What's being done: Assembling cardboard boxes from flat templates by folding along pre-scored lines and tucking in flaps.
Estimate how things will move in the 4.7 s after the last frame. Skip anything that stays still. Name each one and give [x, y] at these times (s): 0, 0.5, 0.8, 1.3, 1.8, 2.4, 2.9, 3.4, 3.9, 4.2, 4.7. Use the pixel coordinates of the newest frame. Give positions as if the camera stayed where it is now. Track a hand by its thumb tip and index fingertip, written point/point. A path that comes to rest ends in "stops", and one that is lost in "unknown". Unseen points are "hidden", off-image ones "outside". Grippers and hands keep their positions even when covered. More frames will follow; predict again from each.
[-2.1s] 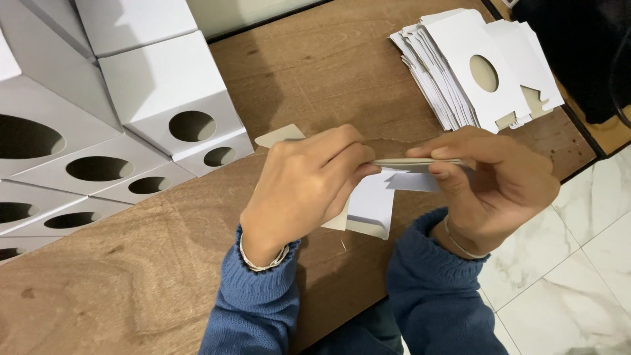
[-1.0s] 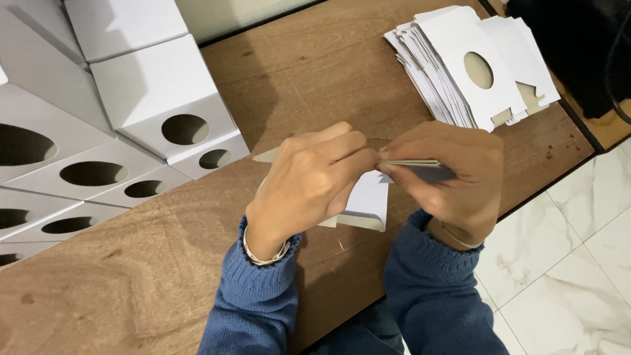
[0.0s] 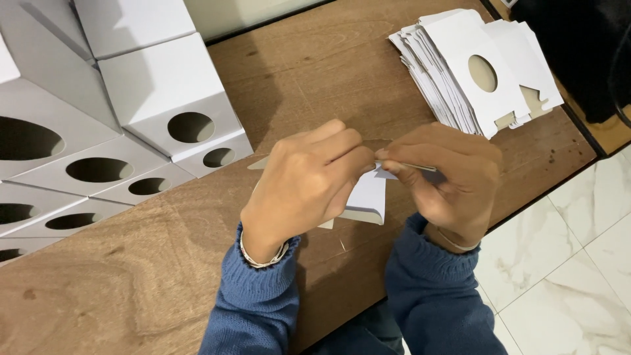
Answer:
white cardboard box with oval window: [369, 181] [363, 180] [366, 179] [381, 184] [383, 163] [382, 154] [385, 147] [386, 163] [358, 159] [354, 153] [348, 148]
left hand: [362, 149]/[364, 162] [359, 150]/[351, 166] [363, 151]/[354, 165] [379, 159]/[375, 162] [387, 177]/[393, 173] [363, 150]/[341, 136] [373, 166]/[357, 90] [387, 157]/[349, 135] [374, 149]/[339, 143] [370, 139]/[335, 139] [361, 128]/[333, 131]
right hand: [385, 155]/[381, 159] [383, 158]/[388, 153] [386, 154]/[392, 158] [427, 155]/[416, 152] [416, 140]/[418, 140] [468, 137]/[467, 137] [483, 156]/[485, 148] [495, 160]/[497, 154] [398, 147]/[402, 145] [386, 138]/[382, 143] [373, 141]/[376, 141]

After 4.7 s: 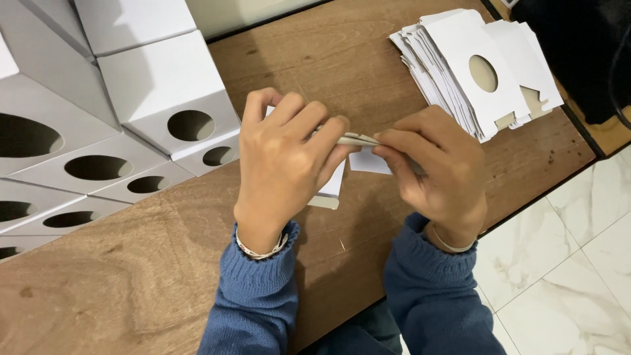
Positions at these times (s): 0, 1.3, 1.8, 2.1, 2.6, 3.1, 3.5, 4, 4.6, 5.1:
white cardboard box with oval window: [350, 148] [353, 150] [348, 168] [347, 169] [358, 168] [354, 177] [348, 199] [341, 202] [348, 199] [355, 193]
left hand: [364, 127]/[335, 130] [376, 146]/[359, 118] [351, 158]/[345, 138] [355, 154]/[340, 143] [365, 167]/[352, 135] [362, 170]/[350, 163] [375, 200]/[356, 191] [370, 190]/[348, 197] [378, 179]/[369, 190] [393, 182]/[385, 178]
right hand: [376, 141]/[378, 141] [372, 135]/[375, 150] [367, 146]/[367, 155] [359, 151]/[363, 146] [390, 145]/[380, 159] [374, 165]/[383, 162] [379, 188]/[386, 191] [367, 184]/[362, 190] [383, 178]/[384, 183] [391, 167]/[399, 179]

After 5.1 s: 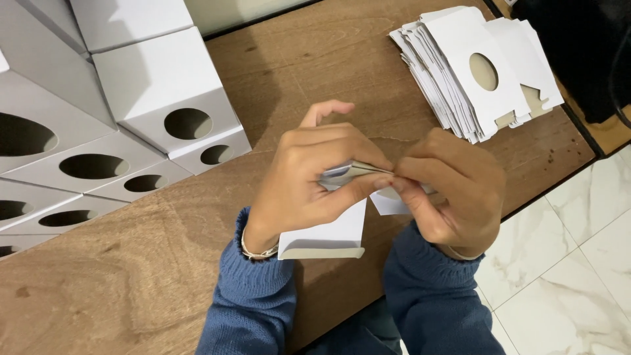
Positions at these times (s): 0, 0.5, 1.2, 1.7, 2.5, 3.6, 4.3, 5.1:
white cardboard box with oval window: [355, 192] [361, 192] [363, 185] [372, 179] [358, 167] [357, 116] [356, 137] [385, 135]
left hand: [393, 181]/[385, 177] [386, 167]/[377, 182] [386, 160]/[374, 167] [377, 148]/[379, 165] [330, 127]/[344, 109] [357, 253]/[365, 158] [340, 183]/[308, 205] [354, 154]/[344, 122]
right hand: [391, 166]/[399, 178] [383, 167]/[394, 179] [395, 155]/[400, 169] [396, 164]/[404, 169] [419, 141]/[414, 148] [425, 118]/[420, 107] [409, 94]/[421, 86] [454, 111]/[454, 99]

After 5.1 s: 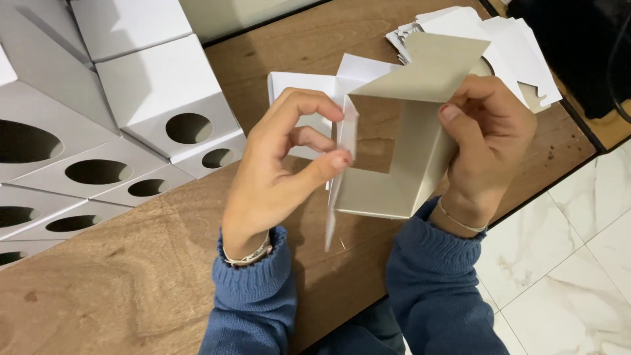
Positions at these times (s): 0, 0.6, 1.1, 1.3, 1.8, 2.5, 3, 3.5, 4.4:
white cardboard box with oval window: [380, 133] [342, 133] [352, 123] [356, 122] [357, 128] [365, 106] [389, 126] [411, 128] [388, 111]
left hand: [348, 152]/[338, 122] [323, 125]/[323, 102] [348, 129]/[354, 113] [369, 138]/[362, 113] [364, 129]/[340, 89] [345, 114]/[287, 72] [353, 102]/[320, 76] [379, 121]/[343, 80] [384, 143]/[351, 107]
right hand: [448, 109]/[447, 97] [412, 124]/[373, 133] [366, 152]/[407, 84] [372, 142]/[397, 102] [384, 126]/[409, 109] [409, 195]/[402, 176] [413, 202]/[403, 163] [494, 243]/[500, 166] [415, 141]/[443, 162]

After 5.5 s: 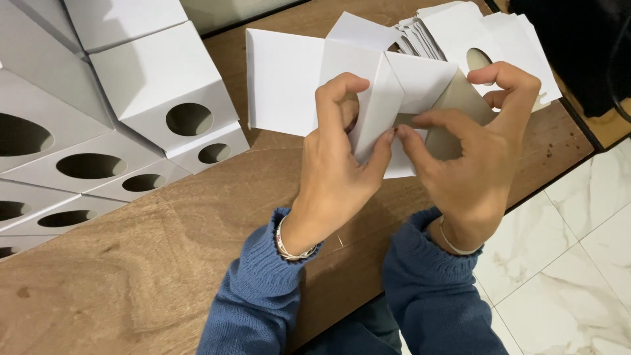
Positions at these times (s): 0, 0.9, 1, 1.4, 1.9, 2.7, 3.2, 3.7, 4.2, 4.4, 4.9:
white cardboard box with oval window: [389, 104] [387, 109] [384, 111] [377, 104] [379, 99] [385, 92] [400, 79] [394, 85] [409, 96] [385, 107] [421, 99]
left hand: [384, 135]/[363, 89] [381, 135]/[340, 88] [384, 131]/[335, 85] [387, 139]/[346, 97] [392, 149]/[348, 113] [379, 133]/[339, 93] [376, 116]/[329, 73] [379, 124]/[320, 69] [390, 167]/[363, 83] [387, 171]/[408, 130] [313, 119]/[307, 126]
right hand: [403, 119]/[416, 121] [423, 146]/[455, 120] [463, 176]/[508, 128] [407, 156]/[430, 124] [407, 150]/[427, 39] [389, 137]/[432, 33] [402, 116]/[449, 35] [395, 125]/[436, 40] [469, 152]/[449, 52] [475, 179]/[457, 68] [422, 76]/[453, 19]

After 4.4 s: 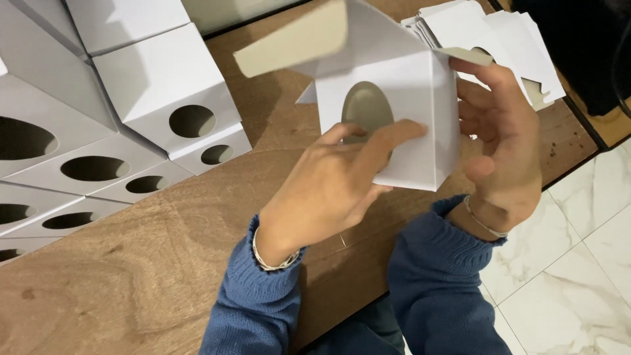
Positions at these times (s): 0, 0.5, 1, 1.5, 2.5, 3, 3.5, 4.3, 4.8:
white cardboard box with oval window: [389, 108] [426, 100] [390, 125] [375, 136] [353, 150] [363, 154] [373, 154] [371, 154] [367, 159]
left hand: [391, 173]/[413, 132] [318, 122]/[312, 128] [363, 166]/[343, 102] [386, 176]/[333, 122] [378, 175]/[374, 155] [409, 202]/[398, 133] [418, 212]/[425, 129] [399, 210]/[380, 126] [398, 224]/[384, 134]
right hand: [481, 182]/[462, 69] [427, 78]/[459, 20] [424, 150]/[440, 89] [397, 126]/[400, 122] [426, 78]/[420, 91] [428, 124]/[407, 110] [426, 113]/[415, 106] [447, 100]/[433, 93] [444, 111]/[430, 110]

